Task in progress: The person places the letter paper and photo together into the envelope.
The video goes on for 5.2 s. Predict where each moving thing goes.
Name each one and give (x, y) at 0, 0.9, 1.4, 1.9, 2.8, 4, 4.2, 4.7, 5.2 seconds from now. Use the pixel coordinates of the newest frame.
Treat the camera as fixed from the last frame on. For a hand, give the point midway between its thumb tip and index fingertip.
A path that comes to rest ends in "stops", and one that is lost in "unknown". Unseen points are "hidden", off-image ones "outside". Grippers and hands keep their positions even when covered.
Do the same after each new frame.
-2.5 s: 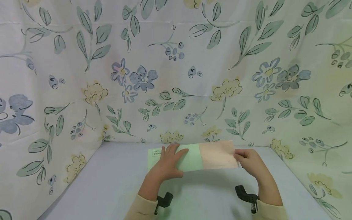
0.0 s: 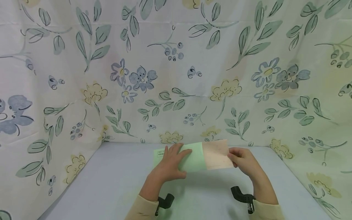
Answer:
folded pink letter paper: (215, 155) (212, 156) (212, 158) (210, 157) (208, 159) (205, 160) hidden hidden hidden
right hand: (227, 156) (219, 157) (218, 157) (218, 155) (215, 158) (207, 161) (207, 162) stops

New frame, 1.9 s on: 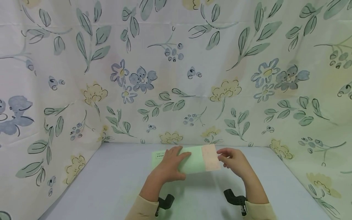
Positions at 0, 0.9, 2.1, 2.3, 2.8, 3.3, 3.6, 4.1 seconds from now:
light green envelope: (179, 161) (178, 163) (179, 163) (179, 163) (180, 163) (183, 163) (184, 162) (186, 164)
left hand: (187, 166) (187, 167) (188, 167) (188, 167) (189, 168) (191, 168) (193, 168) (195, 170)
right hand: (218, 155) (215, 158) (207, 161) stops

